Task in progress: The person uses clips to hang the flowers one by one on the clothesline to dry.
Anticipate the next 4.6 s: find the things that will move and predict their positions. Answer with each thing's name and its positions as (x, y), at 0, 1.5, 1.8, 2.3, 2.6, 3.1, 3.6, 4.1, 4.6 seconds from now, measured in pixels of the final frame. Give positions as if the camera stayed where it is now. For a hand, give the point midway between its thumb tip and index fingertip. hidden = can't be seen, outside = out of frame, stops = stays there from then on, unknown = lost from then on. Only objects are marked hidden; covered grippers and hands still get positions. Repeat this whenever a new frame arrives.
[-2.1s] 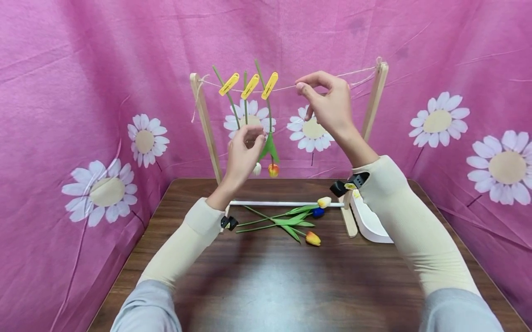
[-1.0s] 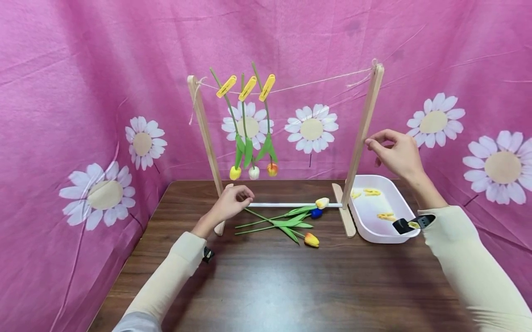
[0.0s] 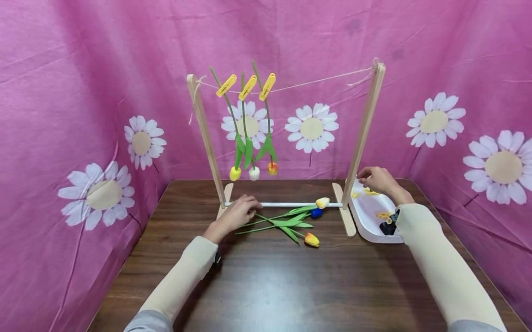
orange-yellow tulip: (283, 228) (286, 224) (287, 223) (287, 224) (287, 223) (287, 219) (287, 213) (288, 202) (285, 197)
yellow clothespin: (355, 196) (361, 203) (358, 196) (361, 192) (363, 187) (365, 179) (370, 171) (374, 159) (375, 148)
left hand: (263, 211) (261, 219) (262, 221) (259, 219) (259, 217) (253, 212) (259, 206) (267, 191) (271, 174)
right hand: (367, 180) (368, 205) (369, 199) (369, 190) (368, 192) (371, 182) (373, 175) (381, 159) (384, 147)

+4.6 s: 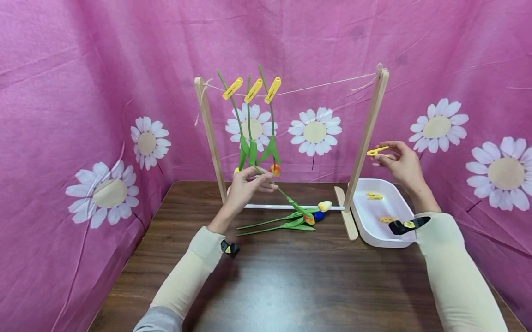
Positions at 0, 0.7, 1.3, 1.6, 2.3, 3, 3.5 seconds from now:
orange-yellow tulip: (288, 198) (285, 186) (290, 162) (293, 152) (295, 132) (296, 127) hidden
yellow clothespin: (378, 151) (387, 133) (373, 129) (354, 131) (330, 122) (319, 98) hidden
left hand: (275, 176) (283, 165) (290, 146) (297, 137) (305, 114) (305, 105) unknown
right hand: (386, 151) (400, 129) (383, 123) (363, 125) (336, 118) (326, 89) unknown

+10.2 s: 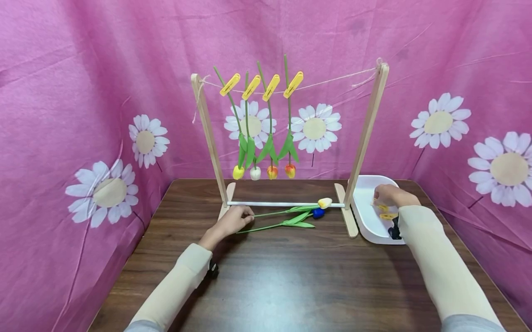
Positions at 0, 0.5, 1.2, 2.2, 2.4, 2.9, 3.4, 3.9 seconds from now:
pale yellow tulip: (289, 211) (289, 208) (283, 200) (279, 190) (279, 188) (279, 178) (290, 166) (298, 151)
yellow clothespin: (379, 199) (378, 192) (380, 183) (378, 154) (377, 147) (379, 140) (365, 136) (343, 131)
left hand: (258, 220) (257, 213) (255, 192) (276, 182) (280, 180) (286, 170) (297, 158) (307, 138)

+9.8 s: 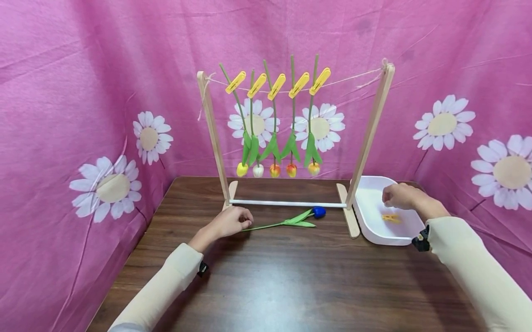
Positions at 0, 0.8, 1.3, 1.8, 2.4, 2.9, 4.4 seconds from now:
blue tulip: (287, 222) (286, 223) (285, 222) (283, 222) (281, 214) (276, 207) (266, 189)
yellow clothespin: (391, 218) (391, 219) (386, 208) (386, 194) (386, 183) (387, 185) (378, 163)
left hand: (256, 225) (251, 235) (255, 231) (254, 227) (254, 213) (252, 199) (271, 187)
right hand: (395, 206) (400, 219) (398, 210) (394, 198) (390, 188) (388, 189) (382, 163)

